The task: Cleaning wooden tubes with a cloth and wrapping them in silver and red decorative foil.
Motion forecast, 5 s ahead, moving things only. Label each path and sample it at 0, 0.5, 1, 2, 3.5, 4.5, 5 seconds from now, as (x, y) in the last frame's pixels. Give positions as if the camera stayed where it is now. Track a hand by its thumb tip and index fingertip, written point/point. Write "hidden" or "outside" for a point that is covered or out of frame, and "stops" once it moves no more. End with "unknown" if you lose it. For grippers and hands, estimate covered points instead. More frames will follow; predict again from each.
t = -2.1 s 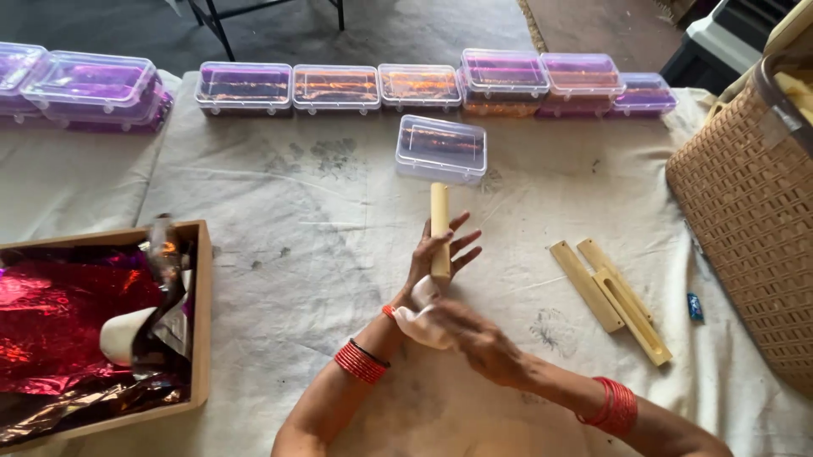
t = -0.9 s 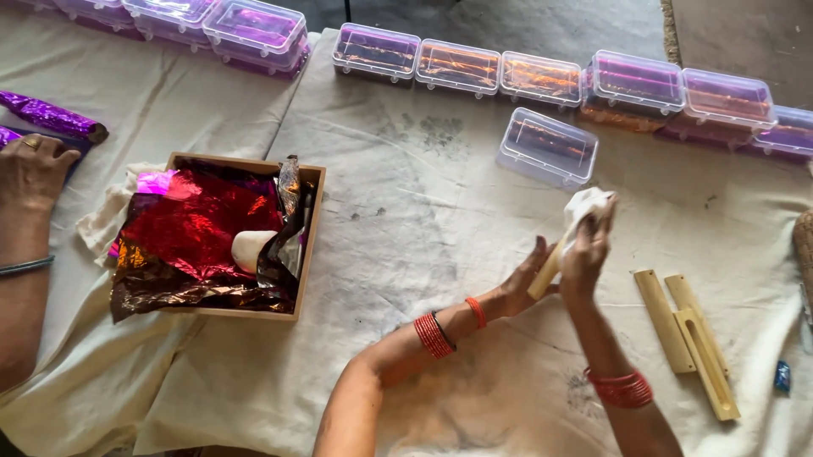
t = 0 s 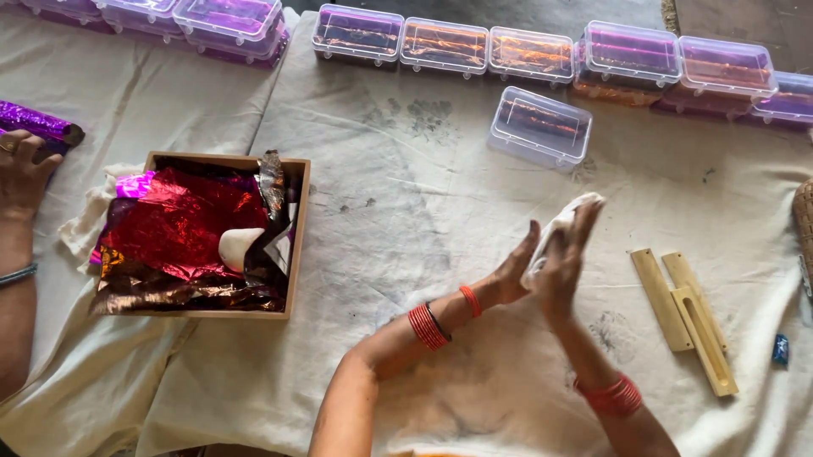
white cloth: (563, 228) (513, 292) (593, 244) (619, 254) (627, 286) (652, 292) (657, 295)
grooved wooden tube half: (540, 258) (541, 225) (540, 224) (498, 237) (507, 266) stops
grooved wooden tube half: (661, 300) (661, 300) (661, 300) (661, 300) (592, 302) (565, 342) (519, 261)
left hand: (525, 231)/(561, 231) (514, 216)/(548, 216) (531, 233)/(556, 211) (494, 201)/(500, 199) (597, 315)/(596, 279) (568, 359)/(599, 303) (542, 270)/(517, 237)
right hand: (572, 227)/(607, 200) (523, 267)/(541, 237) (580, 277)/(590, 246) (616, 251)/(637, 233) (619, 284)/(614, 271) (651, 282)/(647, 268) (655, 283)/(651, 267)

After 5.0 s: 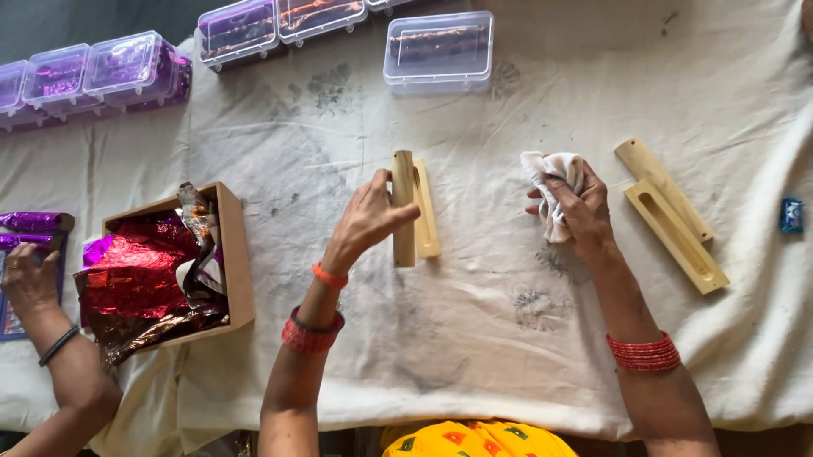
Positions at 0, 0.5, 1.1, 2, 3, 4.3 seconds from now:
white cloth: (555, 188) (550, 189) (552, 186) (555, 188) (540, 179) (510, 192)
grooved wooden tube half: (426, 208) (425, 221) (429, 198) (428, 204) (442, 191) (445, 191)
grooved wooden tube half: (403, 208) (418, 204) (426, 190) stops
left hand: (418, 211)/(394, 186) (433, 205)/(402, 179) (432, 216)/(423, 173) (420, 218)/(423, 175) (408, 206)/(403, 181) (403, 215)/(396, 178)
right hand: (547, 176)/(543, 160) (542, 176)/(538, 160) (544, 175)/(541, 158) (547, 176)/(544, 158) (530, 175)/(535, 163) (488, 203)/(477, 171)

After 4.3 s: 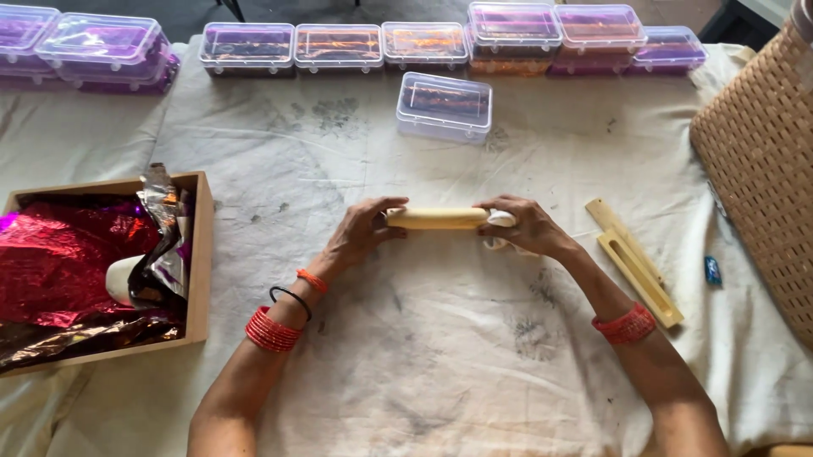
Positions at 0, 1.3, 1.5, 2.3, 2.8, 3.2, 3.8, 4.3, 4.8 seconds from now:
white cloth: (502, 228) (502, 224) (503, 224) (506, 226) (515, 223) (509, 226) (511, 223) (497, 224) (506, 211)
grooved wooden tube half: (437, 223) (432, 226) (432, 226) (437, 225) (440, 226) (441, 225) (438, 225) (438, 226) (389, 176)
grooved wooden tube half: (437, 215) (437, 219) (438, 219) (439, 219) (442, 220) (442, 219) (439, 251) (450, 243) (480, 269)
left hand: (404, 233)/(406, 198) (400, 240)/(402, 208) (401, 241)/(403, 210) (403, 239)/(404, 213) (406, 240)/(406, 213) (406, 237)/(406, 212) (406, 229)/(408, 211) (440, 262)/(443, 236) (475, 282)/(480, 264)
right hand: (482, 235)/(474, 208) (484, 239)/(477, 208) (485, 241)/(478, 209) (491, 249)/(480, 210) (498, 239)/(489, 205) (492, 236)/(486, 212) (490, 222)/(489, 215) (498, 226)/(499, 216) (508, 205)/(510, 196)

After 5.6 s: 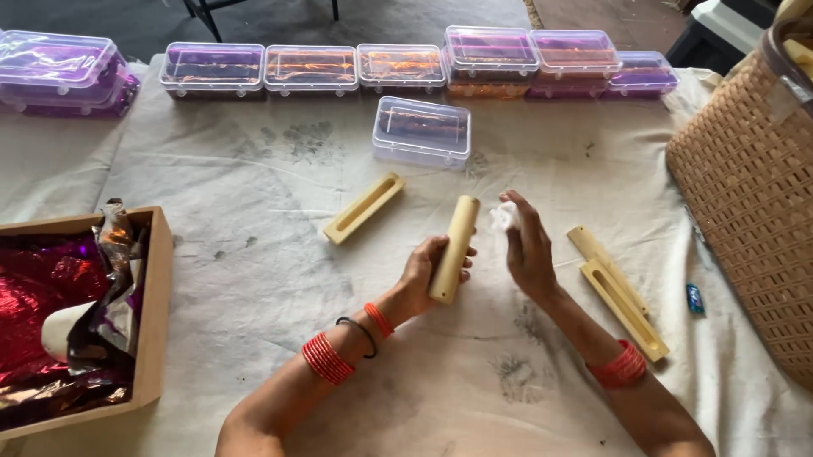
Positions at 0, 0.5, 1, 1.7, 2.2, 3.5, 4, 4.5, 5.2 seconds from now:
white cloth: (503, 217) (499, 232) (497, 224) (446, 253) (475, 222) (478, 238) (474, 240) (484, 239) (491, 228)
grooved wooden tube half: (455, 249) (479, 285) (477, 279) (462, 251) (464, 267) (492, 245) (496, 248) (488, 270) (487, 264)
left hand: (443, 239)/(466, 240) (464, 255)/(498, 275) (447, 248)/(493, 277) (417, 232)/(465, 245) (424, 237)/(473, 259) (477, 270)/(492, 259) (481, 271)/(491, 267) (467, 260)/(488, 265) (467, 259)/(479, 247)
right hand: (504, 230)/(502, 202) (492, 251)/(490, 234) (498, 243)/(488, 226) (459, 275)/(441, 262) (487, 253)/(481, 225) (491, 248)/(480, 225) (494, 244)/(480, 226) (499, 242)/(493, 228) (502, 243)/(491, 228)

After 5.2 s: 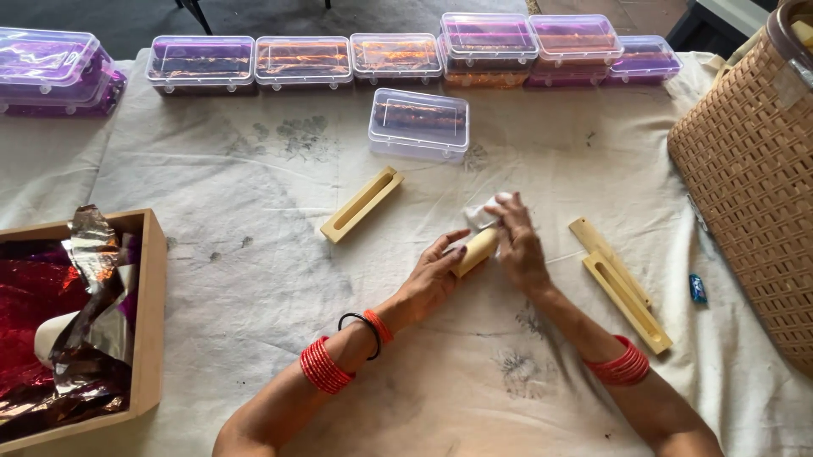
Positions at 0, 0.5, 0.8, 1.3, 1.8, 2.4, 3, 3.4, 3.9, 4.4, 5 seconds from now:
white cloth: (483, 212) (484, 215) (446, 233) (467, 219) (487, 212) (484, 219) (467, 233) (479, 228) (484, 225) (499, 217) (507, 210)
grooved wooden tube half: (480, 249) (479, 246) (489, 232) (488, 235) (480, 243) (480, 248) (497, 256) (489, 256) (493, 260) (493, 255) (489, 248)
left hand: (460, 245)/(471, 232) (460, 241)/(473, 229) (450, 236)/(467, 246) (455, 236)/(474, 236) (453, 234)/(479, 237) (452, 232)/(460, 247) (471, 250)/(475, 251) (476, 257)/(478, 252) (477, 256)/(478, 258) (476, 257)/(480, 251) (462, 248)/(469, 246)
right hand: (495, 227)/(483, 212) (499, 225)/(489, 200) (475, 250)/(460, 225) (483, 241)/(470, 219) (509, 217)/(500, 197) (508, 219)/(496, 203) (488, 236)/(477, 222) (503, 226)/(492, 214) (508, 221)/(498, 208) (525, 209)/(513, 197) (533, 205)/(520, 195)

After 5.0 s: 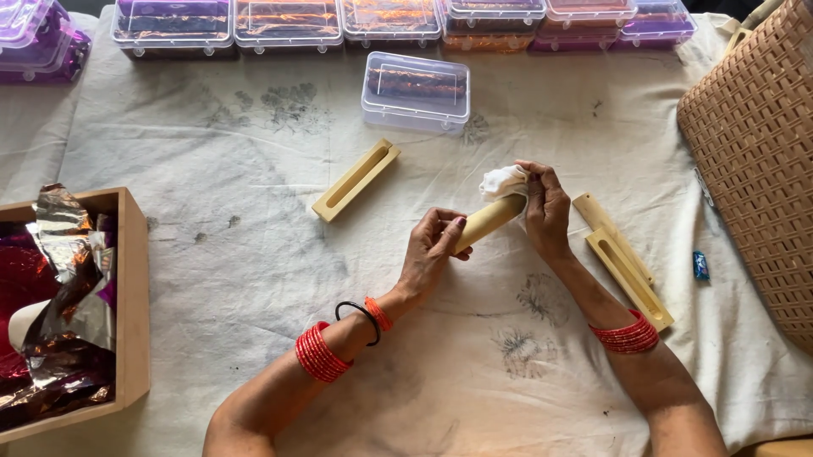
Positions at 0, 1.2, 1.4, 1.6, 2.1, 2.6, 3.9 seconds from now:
white cloth: (504, 182) (476, 207) (461, 213) (481, 197) (507, 182) (502, 188) (479, 223)
left hand: (458, 222)/(465, 220) (466, 231)/(466, 218) (467, 233)/(467, 222) (468, 234)/(468, 209) (459, 221)/(457, 200) (466, 228)/(458, 207) (443, 223)/(466, 203)
right hand: (532, 176)/(518, 165) (512, 200)/(500, 189) (485, 214)/(475, 199) (505, 195)/(499, 186) (528, 176)/(518, 169) (522, 180)/(509, 170) (482, 218)/(475, 193)

